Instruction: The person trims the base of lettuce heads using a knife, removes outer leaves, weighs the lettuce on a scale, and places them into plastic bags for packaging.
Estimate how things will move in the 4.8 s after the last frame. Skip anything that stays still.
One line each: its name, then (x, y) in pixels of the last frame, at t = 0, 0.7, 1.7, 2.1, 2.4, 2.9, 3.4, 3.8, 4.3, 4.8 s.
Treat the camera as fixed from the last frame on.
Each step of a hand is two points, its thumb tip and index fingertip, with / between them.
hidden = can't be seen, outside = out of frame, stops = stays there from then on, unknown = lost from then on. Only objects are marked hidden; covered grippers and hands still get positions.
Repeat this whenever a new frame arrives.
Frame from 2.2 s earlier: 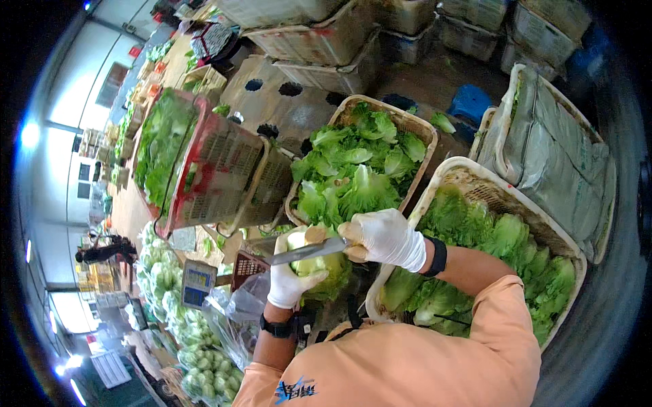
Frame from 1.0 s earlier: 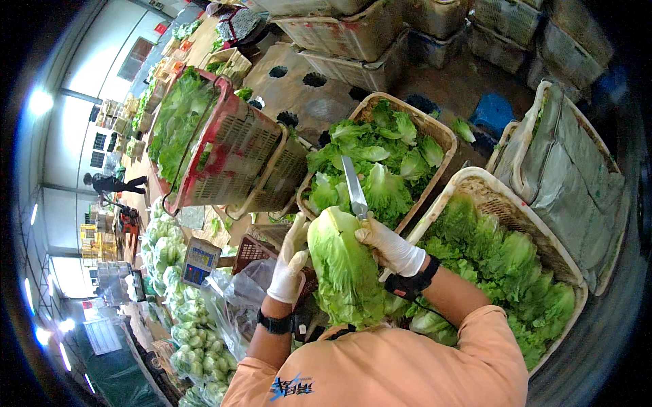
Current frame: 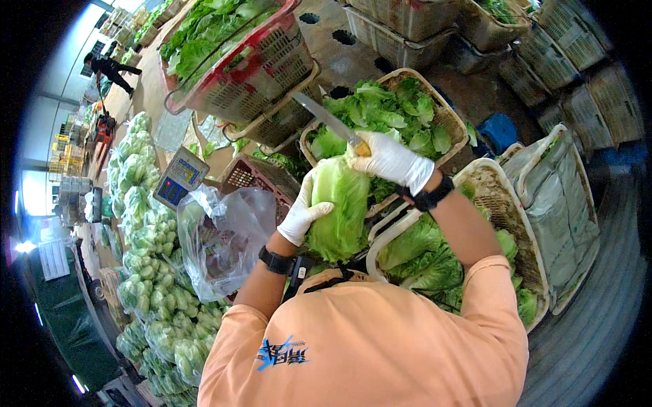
knife with a yellowish handle: (341, 130) (365, 155) (253, 198) (288, 219) (475, 267) (435, 201) (461, 211) (479, 215) (456, 192) (369, 188)
green lettuce head: (338, 209) (340, 203) (206, 247) (245, 216) (234, 217) stops
green lettuce head: hidden hidden hidden hidden (400, 253) (400, 253) (412, 251) (432, 242) (405, 239) (332, 210)
clear plastic bag: (226, 240) (226, 240) (240, 229) (237, 235) (231, 231) (219, 252) (211, 245) stops
left hand: (332, 207)/(324, 165) (263, 204)/(290, 175) (215, 249)/(206, 230) (247, 216)/(237, 203) (214, 215)/(216, 212) (227, 220)/(231, 220) (295, 214)/(301, 212) (395, 255)/(433, 239) (403, 250)/(424, 165) (355, 213)/(357, 170)
right hand: (348, 165)/(353, 155) (361, 178)/(343, 169) (246, 204)/(252, 198) (277, 233)/(287, 215) (447, 271)/(455, 267) (417, 225)/(435, 211) (437, 228)/(447, 228) (453, 225)/(459, 224) (441, 205)/(428, 193) (395, 201)/(391, 186)

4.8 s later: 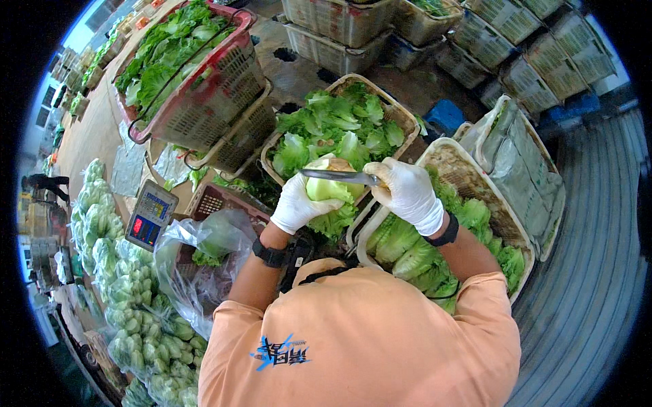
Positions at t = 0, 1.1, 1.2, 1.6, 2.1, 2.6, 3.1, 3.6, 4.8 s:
knife with a yellowish handle: (351, 178) (397, 136) (404, 142) (402, 147) (373, 125) (327, 132) (328, 132) (310, 128) (323, 179)
green lettuce head: (333, 193) (388, 195) (387, 194) (377, 190) (337, 192) (298, 190) (306, 227) (302, 223) (299, 222)
left hand: (342, 205)/(335, 166) (325, 127)/(337, 135) (337, 123)/(347, 132) (353, 141)/(357, 133) (332, 206)/(321, 175) (322, 201)/(285, 172) (308, 214)/(314, 182) (292, 207)/(313, 194) (277, 196)/(280, 177)
right hand: (377, 185)/(372, 171) (394, 175)/(368, 172) (394, 173)/(371, 169) (395, 168)/(369, 164) (357, 148)/(353, 142) (314, 158)/(319, 148) (325, 156)/(325, 153) (313, 155)/(323, 141) (324, 201)/(330, 189)

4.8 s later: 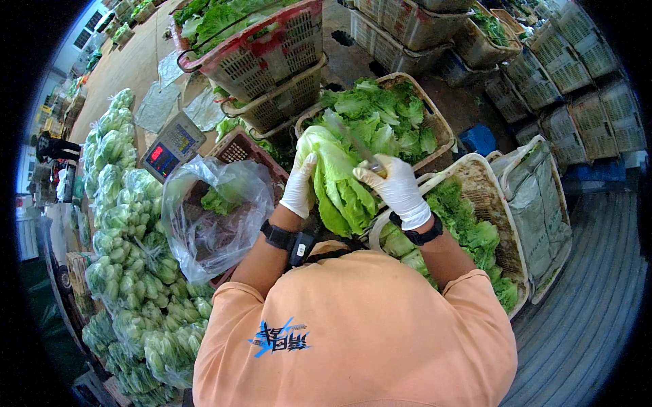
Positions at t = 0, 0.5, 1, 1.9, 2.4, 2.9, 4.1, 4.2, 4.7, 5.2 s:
knife with a yellowish handle: (363, 152) (361, 157) (375, 152) (412, 93) (282, 156) (258, 176) (452, 232) (450, 208) (433, 208) (479, 207)
green lettuce head: (336, 178) (336, 176) (334, 180) (284, 184) (253, 193) (199, 216) (231, 193) stops
green lettuce head: hidden hidden hidden hidden hidden hidden (413, 232) (413, 232) (413, 232) (442, 215)
left hand: (313, 155)/(318, 141) (314, 154)/(317, 140) (331, 163)/(322, 149) (254, 160)/(268, 124) (250, 206)/(229, 166) (204, 225)/(184, 199) (289, 200)/(296, 184) (325, 207)/(334, 187) (377, 209)/(385, 198) (406, 239)/(427, 208)
right hand: (358, 171)/(365, 163) (355, 177)/(373, 181) (365, 179)/(371, 172) (391, 115)/(397, 118) (268, 204)/(268, 177) (250, 182)/(256, 170) (437, 231)/(456, 226) (431, 214)/(448, 206) (424, 220)/(436, 214) (457, 213)/(463, 214)

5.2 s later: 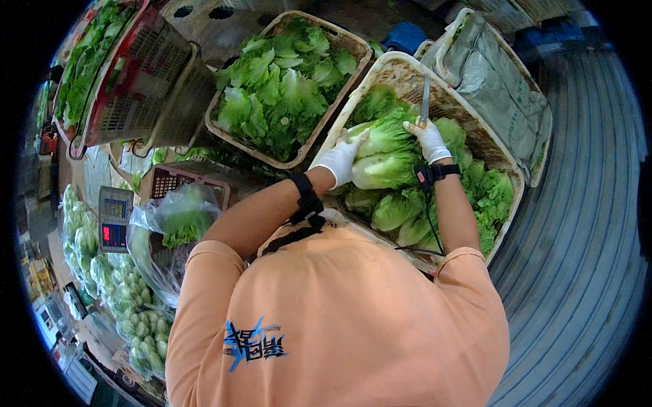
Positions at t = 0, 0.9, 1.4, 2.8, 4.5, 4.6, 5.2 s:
knife with a yellowish handle: (425, 108) (458, 135) (373, 127) (305, 85) (237, 145) (236, 146) (247, 72)
green lettuce head: (385, 135) (414, 125) (286, 150) (294, 149) (267, 194) stops
left hand: (354, 179)/(362, 136) (395, 141)/(407, 98) (272, 152)/(280, 108) (257, 117)/(269, 110) (237, 181)/(269, 160) (223, 177)/(267, 158) (247, 200)/(263, 162)
right hand: (402, 125)/(410, 123) (441, 131)/(436, 127) (362, 152)/(358, 156) (300, 124)/(293, 110) (259, 150)/(249, 136) (258, 150)/(249, 136) (245, 103)/(254, 106)

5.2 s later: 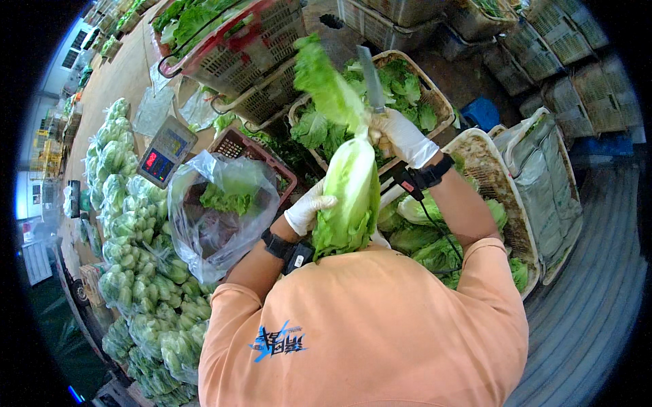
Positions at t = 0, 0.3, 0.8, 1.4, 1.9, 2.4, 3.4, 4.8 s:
knife with a yellowish handle: (374, 94) (409, 105) (268, 169) (272, 147) (302, 144) (433, 196) (424, 177) (428, 135)
green lettuce head: (347, 199) (291, 186) (183, 230) (235, 202) (246, 195) stops
green lettuce head: (423, 209) (423, 209) hidden hidden hidden (426, 206) (388, 159) (382, 180)
clear plastic bag: (222, 214) (222, 214) (222, 214) (200, 213) (226, 213) (212, 221) stops
left hand: (334, 199)/(350, 174) (267, 167)/(326, 148) (178, 238)/(191, 207) (264, 206)/(263, 183) (245, 246)/(239, 232) (226, 243)/(223, 221) (396, 187)/(387, 120) (353, 110)/(363, 121)
right hand: (362, 118)/(365, 124) (395, 112)/(394, 116) (260, 186)/(270, 151) (261, 172)/(269, 174) (286, 167)/(292, 168) (420, 214)/(430, 194) (405, 182)/(420, 168) (419, 163)/(401, 145)

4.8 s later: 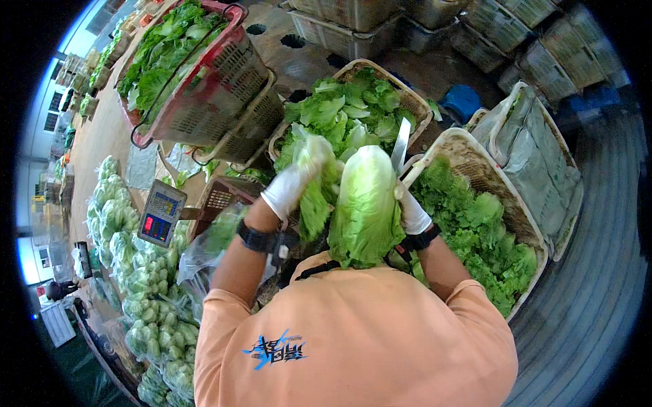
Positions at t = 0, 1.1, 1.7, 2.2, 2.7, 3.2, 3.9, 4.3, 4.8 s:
knife with a yellowish handle: (398, 155) (320, 125) (326, 132) (333, 158) (209, 208) (214, 241) (188, 232) (209, 244) (236, 259)
green lettuce head: (366, 207) (292, 227) (262, 246) (279, 236) (219, 274) (209, 301) (199, 296) (234, 265) (197, 305)
clear plastic bag: (207, 259) (207, 259) (207, 259) (207, 259) (207, 259) (207, 259) (234, 278) (216, 289) (199, 309)
left hand: (317, 152)/(331, 157) (266, 220)/(291, 208) (245, 230)/(277, 213) (221, 238)/(249, 216) (249, 265)/(211, 226) (202, 322)/(201, 282) (215, 308)/(208, 311) (203, 318)/(195, 312) (195, 327)/(185, 328)
right hand: (393, 188)/(375, 170) (319, 166)/(331, 161) (320, 164)/(317, 155) (327, 170)/(322, 176) (213, 243)/(215, 210) (235, 283)/(213, 246) (214, 252)/(201, 242) (227, 256)/(217, 244) (249, 272)/(250, 264)

